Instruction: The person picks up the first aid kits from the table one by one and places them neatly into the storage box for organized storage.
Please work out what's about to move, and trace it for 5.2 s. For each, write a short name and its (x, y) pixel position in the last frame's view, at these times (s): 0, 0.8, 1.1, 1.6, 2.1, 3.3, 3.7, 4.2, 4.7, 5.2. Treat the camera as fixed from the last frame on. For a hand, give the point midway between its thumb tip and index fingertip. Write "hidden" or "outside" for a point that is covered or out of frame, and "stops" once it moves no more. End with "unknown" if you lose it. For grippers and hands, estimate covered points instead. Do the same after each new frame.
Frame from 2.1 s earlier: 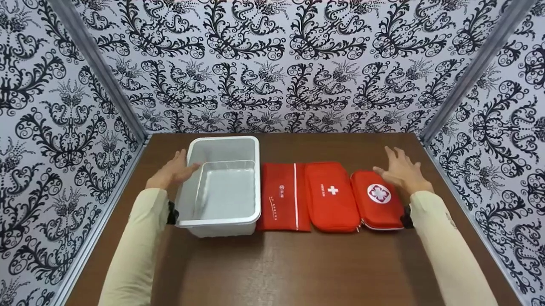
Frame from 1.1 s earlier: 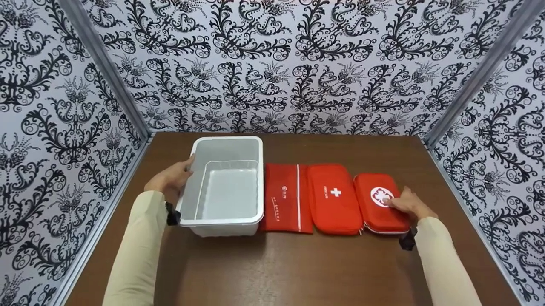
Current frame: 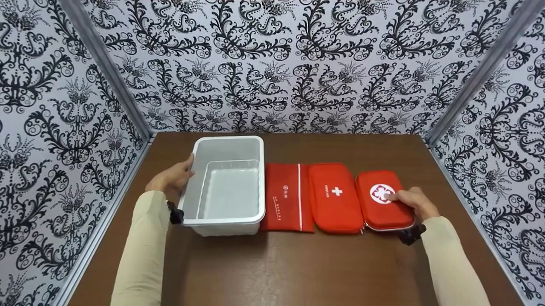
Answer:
red first aid case with round white emblem: (384, 199) (381, 186) (373, 178) (356, 167) (329, 163) (261, 162) (246, 164) (232, 164) (223, 170) (221, 178)
right hand: (393, 202) (391, 187) (382, 179) (366, 171) (340, 164) (274, 161) (258, 164) (247, 162) (243, 162) (236, 173)

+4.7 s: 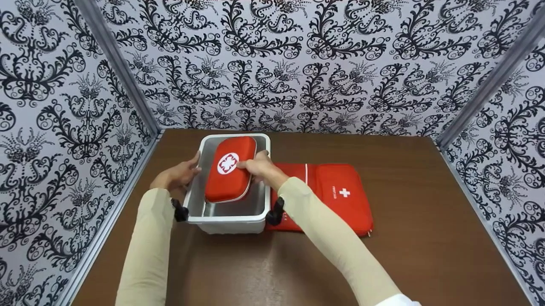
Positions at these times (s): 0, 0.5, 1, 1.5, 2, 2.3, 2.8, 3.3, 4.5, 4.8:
red first aid case with round white emblem: (230, 168) (229, 176) (227, 185) (225, 192) (228, 194) stops
right hand: (250, 161) (243, 171) (244, 177) (243, 183) (240, 191) (240, 186) (242, 179) (249, 173) (288, 174) (304, 177)

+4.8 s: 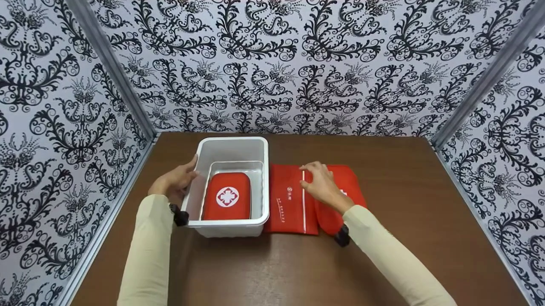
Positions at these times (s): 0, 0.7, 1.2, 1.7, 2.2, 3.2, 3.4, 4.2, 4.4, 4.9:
red zippered first aid bag with white cross: (340, 199) (340, 199) (340, 199) (342, 201) (341, 201) (342, 199) (341, 197) (337, 177) (336, 172) (324, 164)
right hand: (301, 178) (342, 185) (355, 193) (357, 197) (357, 201) (358, 198) (358, 195) (355, 178) (353, 171) (342, 164)

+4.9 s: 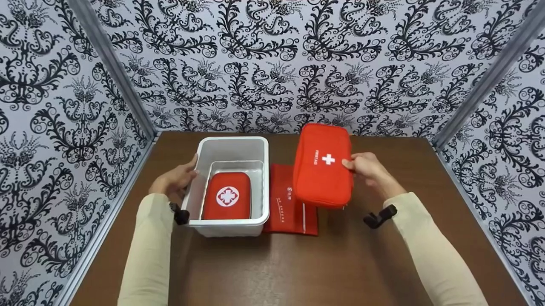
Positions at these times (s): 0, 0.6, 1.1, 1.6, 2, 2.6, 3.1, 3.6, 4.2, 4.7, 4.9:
red zippered first aid bag with white cross: (324, 164) (301, 160) (280, 162) (262, 162) (246, 166) (232, 172) (227, 179) (227, 183) stops
right hand: (342, 164) (321, 159) (300, 161) (283, 162) (266, 165) (252, 170) (246, 177) (248, 181) (244, 187) stops

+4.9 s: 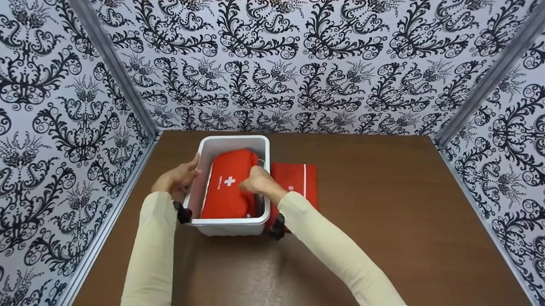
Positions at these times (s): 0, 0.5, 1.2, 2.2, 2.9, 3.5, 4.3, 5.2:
flat red pouch with white stripe: (298, 187) (298, 187) (298, 187) (298, 187) (288, 197) (288, 199) (288, 198) (285, 194)
right hand: (245, 188) (244, 182) (268, 171) (312, 194) (313, 199) (312, 202) (313, 196) (309, 188)

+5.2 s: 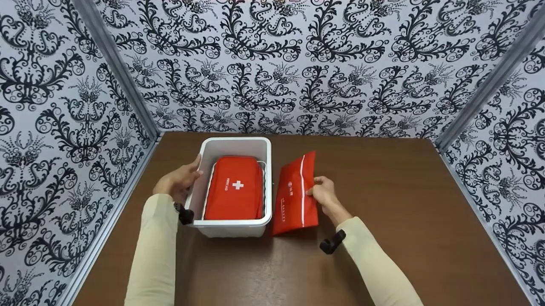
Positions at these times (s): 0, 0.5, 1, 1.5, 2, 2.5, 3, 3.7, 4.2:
flat red pouch with white stripe: (295, 195) (300, 191) (302, 187) (302, 178) (296, 166) (285, 163) (263, 166) (233, 180) hidden
right hand: (311, 190) (313, 187) (315, 182) (317, 173) (308, 161) (296, 152) (274, 153) (249, 165) unknown

